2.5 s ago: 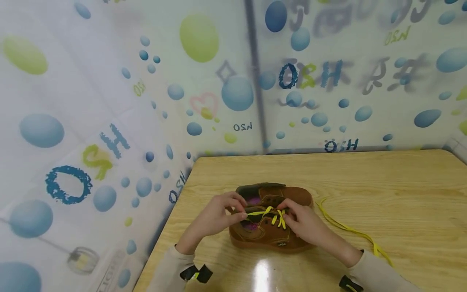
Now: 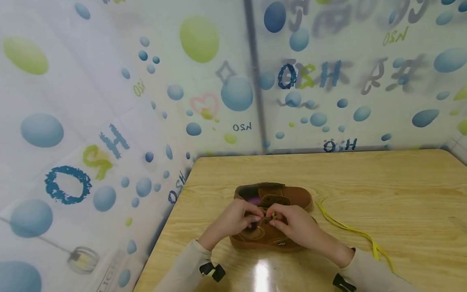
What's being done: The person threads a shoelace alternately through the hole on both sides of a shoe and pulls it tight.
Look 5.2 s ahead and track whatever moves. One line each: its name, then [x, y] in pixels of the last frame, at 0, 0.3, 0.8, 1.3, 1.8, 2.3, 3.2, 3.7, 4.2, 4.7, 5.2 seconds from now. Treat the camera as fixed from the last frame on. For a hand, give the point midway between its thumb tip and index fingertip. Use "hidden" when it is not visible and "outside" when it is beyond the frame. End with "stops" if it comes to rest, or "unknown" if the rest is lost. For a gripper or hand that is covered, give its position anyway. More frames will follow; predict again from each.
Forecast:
yellow shoelace: [270, 217] [268, 217] [269, 217] [269, 217] [269, 218] [271, 219] [265, 224] [264, 225] [263, 224] [267, 221] [267, 223]
left hand: [258, 219] [257, 219] [259, 219] [259, 220] [260, 221] [267, 223] [249, 221] [248, 221] [247, 220] [252, 220] [256, 217]

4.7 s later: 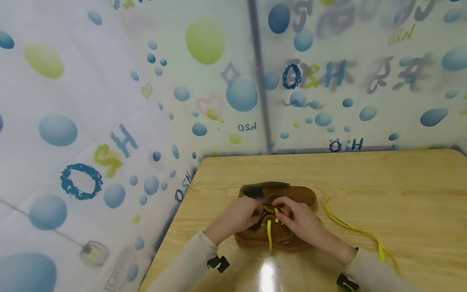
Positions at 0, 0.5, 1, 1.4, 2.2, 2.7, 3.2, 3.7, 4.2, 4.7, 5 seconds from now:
left hand: [256, 219] [261, 216] [263, 216] [262, 216] [266, 207] [261, 185] [252, 213] [256, 219] [261, 228] [263, 224] [256, 214]
right hand: [270, 211] [267, 212] [267, 212] [267, 212] [267, 212] [267, 213] [267, 213] [269, 213] [271, 219] stops

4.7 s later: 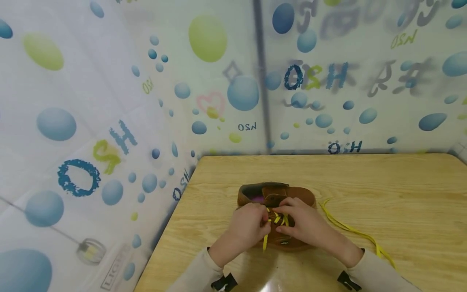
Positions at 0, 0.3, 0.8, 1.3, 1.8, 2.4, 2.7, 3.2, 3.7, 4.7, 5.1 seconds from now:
yellow shoelace: [358, 233] [358, 233] [358, 233] [349, 228] [350, 229] [355, 232] [356, 232] [353, 231] [302, 206] [301, 216] [300, 216]
left hand: [263, 224] [257, 214] [252, 225] [270, 194] [285, 200] [285, 201] [284, 198] [282, 199] [267, 165] [277, 188] [277, 187]
right hand: [271, 221] [271, 221] [286, 205] [319, 207] [311, 196] [290, 208] [288, 206] [287, 203] [296, 210] [282, 184] [281, 182]

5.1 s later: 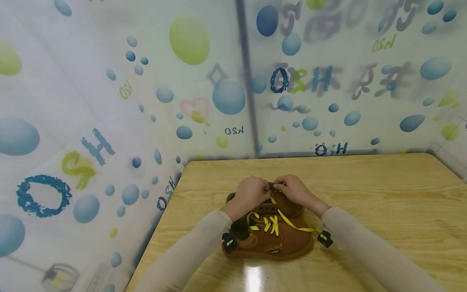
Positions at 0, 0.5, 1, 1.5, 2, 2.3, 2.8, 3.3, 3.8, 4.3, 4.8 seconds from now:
yellow shoelace: [290, 223] [290, 224] [289, 223] [289, 223] [284, 214] [282, 214] [281, 213] [283, 213] [284, 215] [278, 207] [275, 201]
left hand: [266, 193] [268, 194] [266, 193] [271, 184] [258, 158] [258, 164] [267, 206] [269, 207] [271, 206] [265, 207] [267, 198]
right hand: [270, 187] [270, 187] [270, 187] [271, 176] [270, 188] [271, 189] [269, 205] [271, 204] stops

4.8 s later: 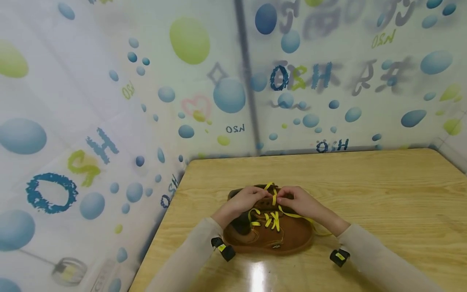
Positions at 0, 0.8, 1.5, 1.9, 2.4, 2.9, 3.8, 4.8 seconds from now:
yellow shoelace: [275, 198] [275, 195] [275, 195] [274, 194] [274, 195] [273, 195] [277, 200] [296, 191]
right hand: [273, 201] [275, 202] [273, 203] [273, 201] [274, 202] [276, 202] [283, 212] [291, 137]

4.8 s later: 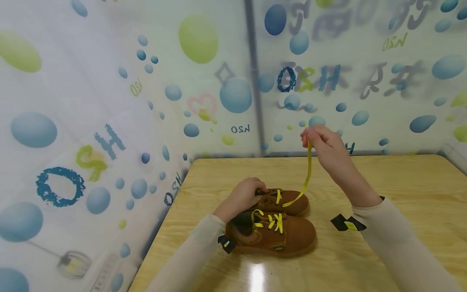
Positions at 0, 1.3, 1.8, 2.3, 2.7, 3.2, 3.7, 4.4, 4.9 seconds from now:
yellow shoelace: [301, 193] [284, 203] [281, 201] [280, 198] stops
right hand: [297, 139] [269, 186] [270, 187] [277, 186] [279, 196] [277, 195] stops

